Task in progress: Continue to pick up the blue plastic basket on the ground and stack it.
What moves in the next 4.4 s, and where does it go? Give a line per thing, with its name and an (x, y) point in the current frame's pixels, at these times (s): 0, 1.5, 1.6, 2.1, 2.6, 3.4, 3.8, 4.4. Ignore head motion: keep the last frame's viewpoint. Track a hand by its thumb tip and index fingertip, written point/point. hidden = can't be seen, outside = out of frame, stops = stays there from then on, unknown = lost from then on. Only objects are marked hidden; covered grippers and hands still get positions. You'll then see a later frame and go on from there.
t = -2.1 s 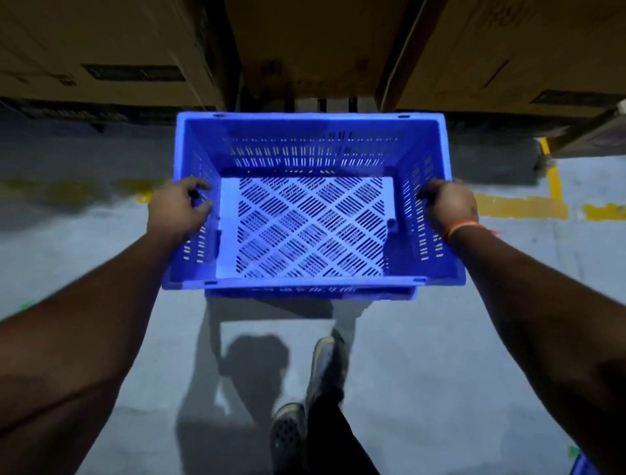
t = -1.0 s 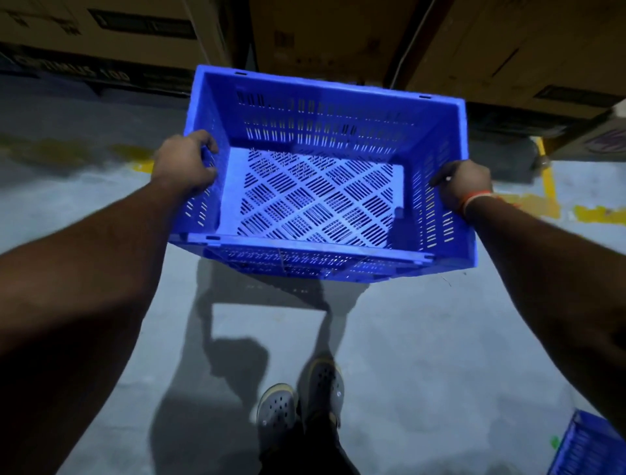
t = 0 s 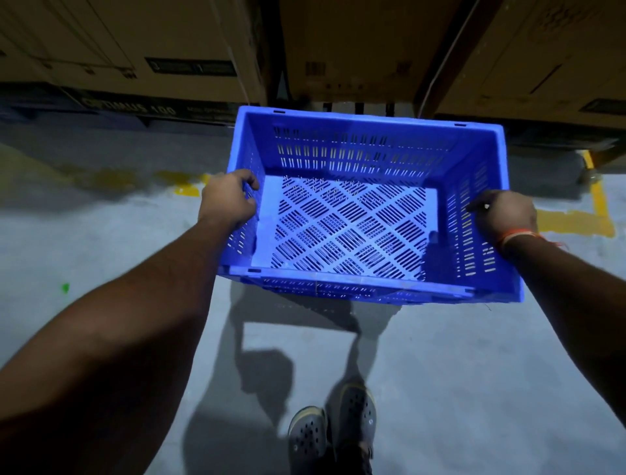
blue plastic basket: (367, 208) (404, 206) (404, 206) (404, 206) (404, 206) (404, 206) hidden hidden
left hand: (248, 199)/(254, 189) (306, 227)/(297, 202) (337, 244)/(326, 219) (589, 315)/(568, 283) outside unknown
right hand: (483, 211)/(473, 207) (503, 255)/(503, 228) (547, 279)/(538, 252) outside outside unknown

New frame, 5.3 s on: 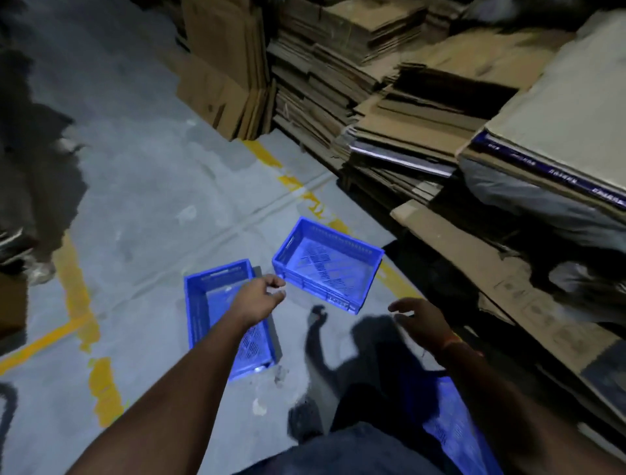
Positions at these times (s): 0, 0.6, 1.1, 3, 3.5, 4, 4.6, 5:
blue plastic basket: (328, 264) (328, 264) (328, 264) (330, 255) (363, 286) (454, 461) outside outside
left hand: (283, 296)/(284, 290) (309, 205)/(309, 201) (308, 226)/(309, 221) (290, 208)/(293, 204) (332, 221)/(342, 218) (460, 354)/(465, 354) outside outside
right hand: (398, 321)/(392, 315) (386, 230)/(381, 228) (367, 248)/(362, 245) (390, 263)/(393, 264) (421, 337)/(427, 330) outside outside unknown

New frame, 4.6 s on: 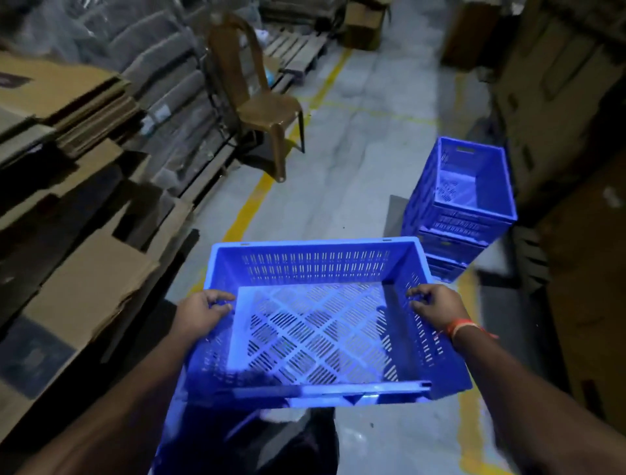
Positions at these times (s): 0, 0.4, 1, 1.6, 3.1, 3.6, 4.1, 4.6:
blue plastic basket: (321, 325) (340, 238) (346, 142) (363, 96) (490, 119) (491, 139) (490, 143) (489, 144)
left hand: (230, 310)/(232, 303) (267, 223)/(268, 220) (288, 129)/(290, 127) (326, 74)/(329, 73) (495, 94)/(500, 96) (491, 117)/(497, 118) (489, 119)/(493, 120) (488, 117)/(491, 120)
right hand: (414, 308)/(409, 299) (419, 231)/(414, 225) (404, 142)/(401, 138) (413, 112)/(412, 109) (500, 148)/(507, 151) (502, 169)/(508, 171) (502, 178)/(504, 177) (492, 176)/(501, 178)

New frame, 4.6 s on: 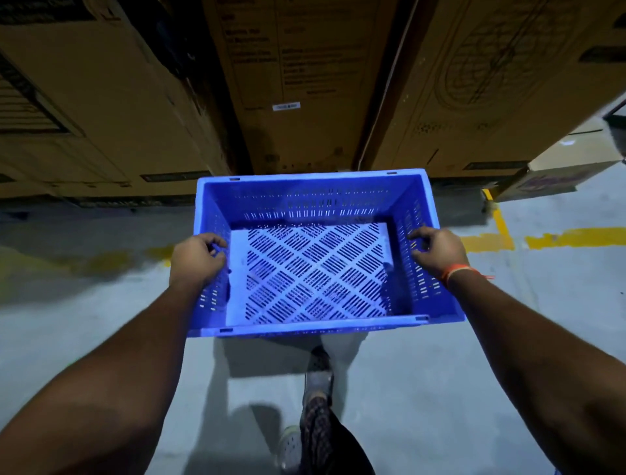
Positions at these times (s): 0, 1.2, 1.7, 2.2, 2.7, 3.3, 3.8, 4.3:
left hand: (217, 256)/(223, 250) (223, 265)/(223, 254) (224, 266)/(224, 255) (221, 261)/(224, 249) (223, 264)/(225, 252) (222, 262)/(223, 252) (224, 265)/(227, 251) (283, 237)/(274, 216)
right hand: (416, 253)/(411, 239) (418, 250)/(414, 240) (417, 253)/(413, 243) (417, 249)/(414, 241) (419, 254)/(416, 246) (420, 250)/(413, 243) (417, 262)/(412, 246) (449, 271)/(452, 252)

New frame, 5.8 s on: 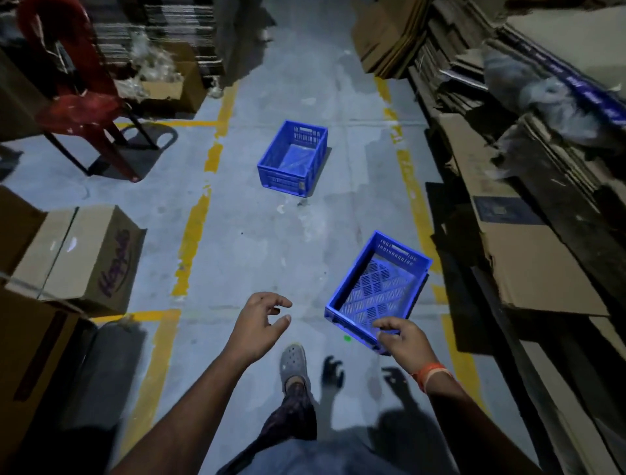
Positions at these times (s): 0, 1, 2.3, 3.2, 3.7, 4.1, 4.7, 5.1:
blue plastic basket: (293, 159) (293, 159) (293, 159) (298, 157) (294, 118) (274, 114) (249, 164) (243, 220)
left hand: (287, 317)/(291, 307) (280, 114)/(280, 111) (296, 133)/(292, 137) (286, 158)/(282, 157) (287, 112)/(281, 111) (286, 108)/(280, 106) (289, 160)/(280, 160) (313, 209)/(305, 214)
right hand: (379, 339)/(373, 330) (338, 112)/(333, 111) (318, 106)/(314, 108) (308, 119)/(304, 120) (297, 70)/(292, 71) (269, 57)/(265, 58) (216, 102)/(211, 103) (180, 163)/(178, 164)

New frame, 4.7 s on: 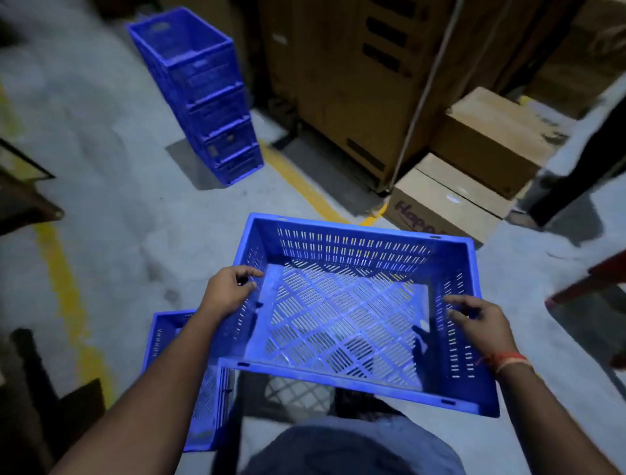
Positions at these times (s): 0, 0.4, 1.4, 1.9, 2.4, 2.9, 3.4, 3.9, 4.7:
blue plastic basket: (354, 313) (280, 234) (97, 138) (58, 110) (48, 81) (67, 64) (73, 62) (68, 47) (140, 10)
left hand: (253, 286)/(261, 277) (176, 233)/(182, 225) outside outside outside outside (28, 22)/(33, 22) outside outside
right hand: (449, 318)/(443, 302) (351, 202)/(343, 193) (137, 86)/(131, 82) (92, 66)/(86, 62) (84, 50)/(80, 46) (100, 45)/(96, 39) (82, 48)/(81, 43) (63, 37)/(67, 35) outside

